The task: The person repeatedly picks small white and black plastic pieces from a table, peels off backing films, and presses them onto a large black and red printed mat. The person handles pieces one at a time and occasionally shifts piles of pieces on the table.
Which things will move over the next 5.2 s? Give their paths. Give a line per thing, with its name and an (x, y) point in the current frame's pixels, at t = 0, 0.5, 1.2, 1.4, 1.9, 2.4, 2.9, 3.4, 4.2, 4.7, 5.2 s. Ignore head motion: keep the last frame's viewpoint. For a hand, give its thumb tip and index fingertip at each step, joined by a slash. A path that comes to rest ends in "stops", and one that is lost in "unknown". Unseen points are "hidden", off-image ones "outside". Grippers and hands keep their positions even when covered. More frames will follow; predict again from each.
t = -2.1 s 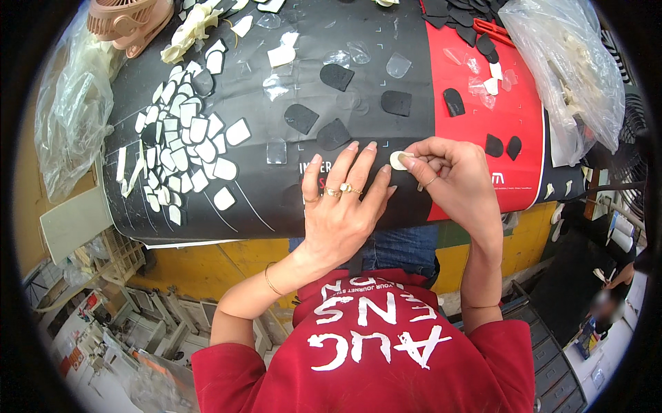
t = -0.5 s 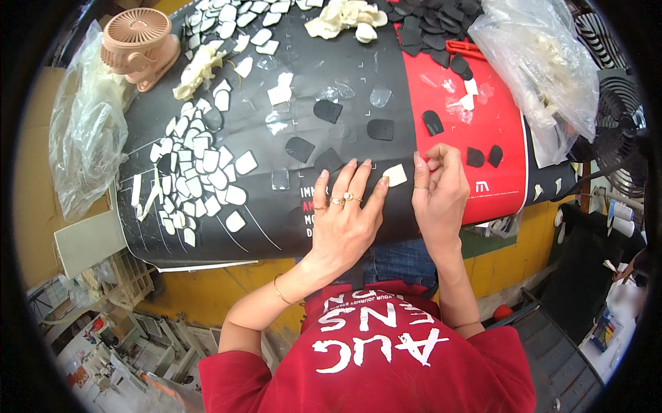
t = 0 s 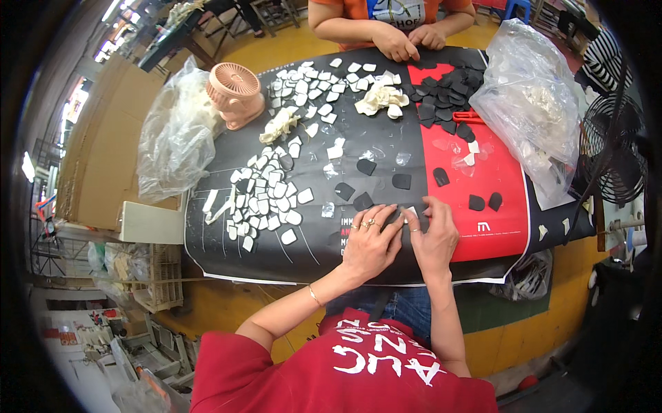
small white rounded piece: (411, 214) (405, 239) hidden hidden hidden hidden hidden hidden hidden hidden hidden
small white rounded piece: (334, 152) (334, 152) (334, 152) (334, 152) (336, 148) (347, 164) (347, 164) (347, 164) (348, 177) (396, 235) (401, 228)
small black rounded piece: (410, 215) (404, 240) hidden hidden hidden hidden hidden hidden hidden hidden hidden
left hand: (397, 233)/(401, 217) (401, 256)/(394, 241) (278, 204)/(268, 196) (281, 183)/(275, 172) (337, 155)/(332, 143) (298, 163)/(286, 154) (259, 152)/(261, 160) (264, 162)/(255, 157) (344, 178)/(343, 172) (385, 240)/(392, 229) (391, 236)/(395, 225)
right hand: (412, 210)/(426, 200) (417, 214)/(419, 210) (433, 211)/(437, 208) (431, 213)/(435, 210) (419, 216)/(421, 212) (417, 216)/(419, 214) (415, 216)/(417, 214) (415, 217)/(417, 214) (403, 230)/(411, 221) (407, 233)/(408, 232) (393, 244)/(408, 226)

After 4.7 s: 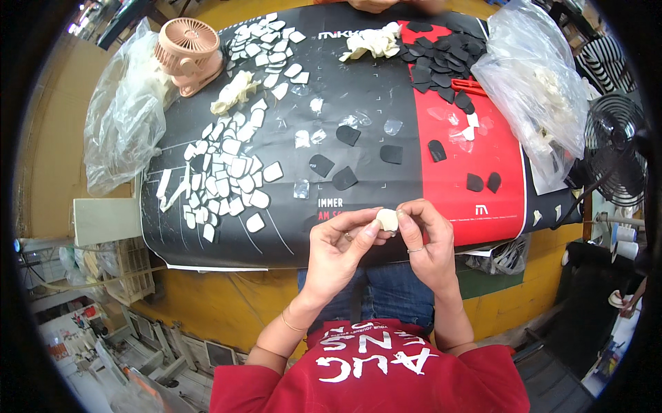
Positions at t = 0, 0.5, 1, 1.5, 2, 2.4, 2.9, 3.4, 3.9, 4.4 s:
small white rounded piece: (387, 220) (393, 212) (452, 210) (408, 215) (382, 218) (411, 200) (396, 202) (386, 201) stops
small white rounded piece: hidden hidden (424, 184) (410, 139) stops
small black rounded piece: (321, 165) (321, 165) (321, 165) (321, 165) (321, 165) (322, 165) (374, 194) (376, 196) (377, 196) (383, 194)
left hand: (374, 227)/(381, 212) (381, 221)/(386, 208) (411, 196)/(415, 177) (415, 225)/(417, 197) (377, 218)/(384, 200) (356, 216)/(348, 185) (379, 238)/(376, 210) stops
right hand: (399, 217)/(400, 215) (384, 231)/(403, 211) (465, 206)/(454, 203) (415, 226)/(417, 214) (381, 233)/(393, 187) (409, 205)/(413, 183) (401, 201)/(401, 194) (393, 201)/(393, 194) (389, 199)/(391, 194) (386, 201)/(403, 169)

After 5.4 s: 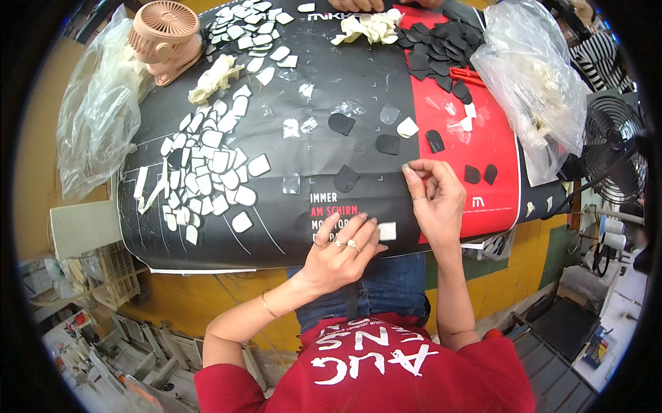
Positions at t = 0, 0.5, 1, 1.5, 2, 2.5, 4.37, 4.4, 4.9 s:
small white rounded piece: (386, 231) (257, 158) stops
small white rounded piece: (408, 128) (406, 127) (407, 129) (395, 179) (382, 211) (394, 207) (376, 201) stops
small white rounded piece: hidden hidden hidden (405, 165) (423, 112) stops
small black rounded piece: (346, 179) (346, 179) (346, 179) (346, 179) (346, 179) (346, 179) (371, 204) stops
left hand: (376, 244)/(371, 230) (265, 186)/(253, 175) (359, 188)/(351, 170) (376, 191)/(377, 185) (356, 224)/(365, 216) (355, 216)/(348, 190) (363, 237)/(365, 211) (363, 238)/(366, 211) (370, 243)/(370, 210)
right hand: (406, 169)/(415, 161) (413, 138)/(418, 130) (416, 140)/(418, 131) (414, 181)/(419, 171) (415, 183)/(411, 185) (400, 214)/(396, 194) (384, 195)/(387, 192) (384, 195)/(386, 192) (386, 200)/(382, 183)

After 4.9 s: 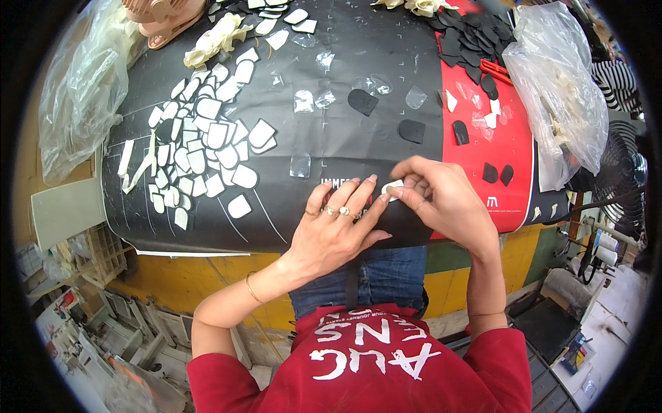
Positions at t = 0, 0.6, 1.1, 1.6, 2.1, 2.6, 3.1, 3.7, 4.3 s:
small white rounded piece: (393, 189) (404, 184) (397, 200) (393, 198) (393, 198) (395, 195) (395, 196) (399, 198) (284, 165)
left hand: (377, 233)/(382, 199) (376, 232)/(382, 198) (372, 233)/(381, 205) (372, 232)/(378, 206) (373, 232)/(381, 205) (370, 231)/(383, 202) (369, 230)/(383, 202) (365, 223)/(377, 200) (275, 196)/(253, 169)
right hand: (401, 191)/(399, 172) (418, 183)/(420, 176) (405, 194)/(405, 187) (401, 192)/(402, 188) (401, 191)/(402, 187) (400, 194)/(404, 171) (398, 193)/(412, 166) (427, 169)/(443, 148) (444, 106)/(456, 103)

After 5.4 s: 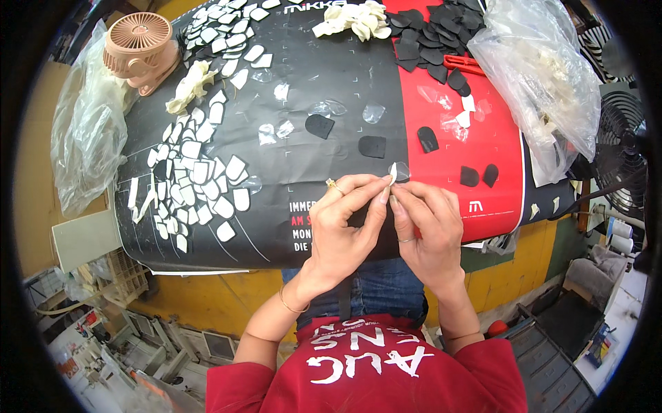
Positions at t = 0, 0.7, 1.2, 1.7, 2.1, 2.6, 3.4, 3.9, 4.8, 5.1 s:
small white rounded piece: (393, 174) (399, 186) (401, 190) (399, 188) (396, 188) (377, 198) (345, 204) (330, 221) (344, 279) (347, 275)
left hand: (383, 195)/(387, 176) (384, 203)/(391, 182) (385, 208)/(393, 186) (385, 210)/(393, 187) (382, 205)/(389, 186) (355, 203)/(357, 190) (320, 189)/(328, 188) (313, 195)/(314, 190) (335, 258)/(335, 261) (342, 262)/(338, 260)
right hand: (394, 205)/(398, 187) (397, 204)/(399, 191) (399, 204)/(400, 194) (398, 203)/(399, 195) (395, 204)/(397, 196) (380, 215)/(386, 206) (365, 220)/(367, 204) (356, 257)/(359, 239) (358, 301)/(361, 277) (358, 288)/(356, 268)

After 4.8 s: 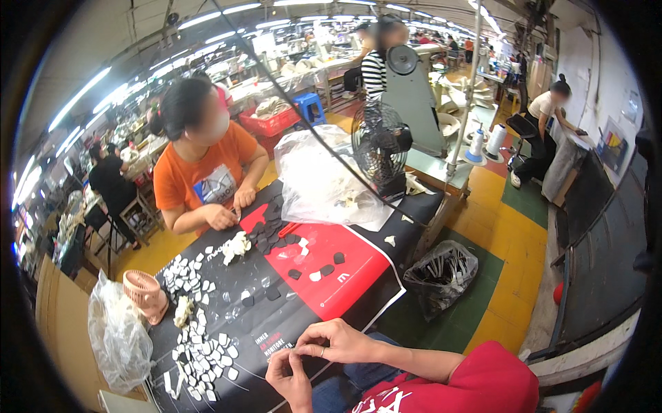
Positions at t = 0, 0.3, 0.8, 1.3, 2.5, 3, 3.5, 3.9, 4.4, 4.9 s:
small white rounded piece: (292, 350) (293, 347) (294, 342) (295, 339) (299, 324) (296, 329) (302, 324) (302, 317) (282, 324) (283, 328)
small black rounded piece: (248, 300) (248, 300) (248, 300) (248, 300) (248, 300) (248, 300) (248, 300) (255, 304) (261, 334) (273, 329)
left hand: (291, 351)/(295, 355) (294, 349)/(295, 352) (291, 344)/(293, 347) (294, 342)/(295, 345) (274, 339)/(264, 333) (283, 335)/(265, 324) (252, 325)/(241, 315) (278, 319)/(263, 306) (289, 347)/(268, 334) (295, 347)/(276, 336)
right hand: (300, 351)/(299, 344) (300, 348)/(296, 343) (298, 340)/(296, 336) (299, 337)/(297, 334) (300, 322)/(300, 321) (296, 325)/(297, 325) (303, 321)/(301, 320) (303, 313)/(300, 311) (282, 321)/(282, 319) (282, 325)/(285, 322)

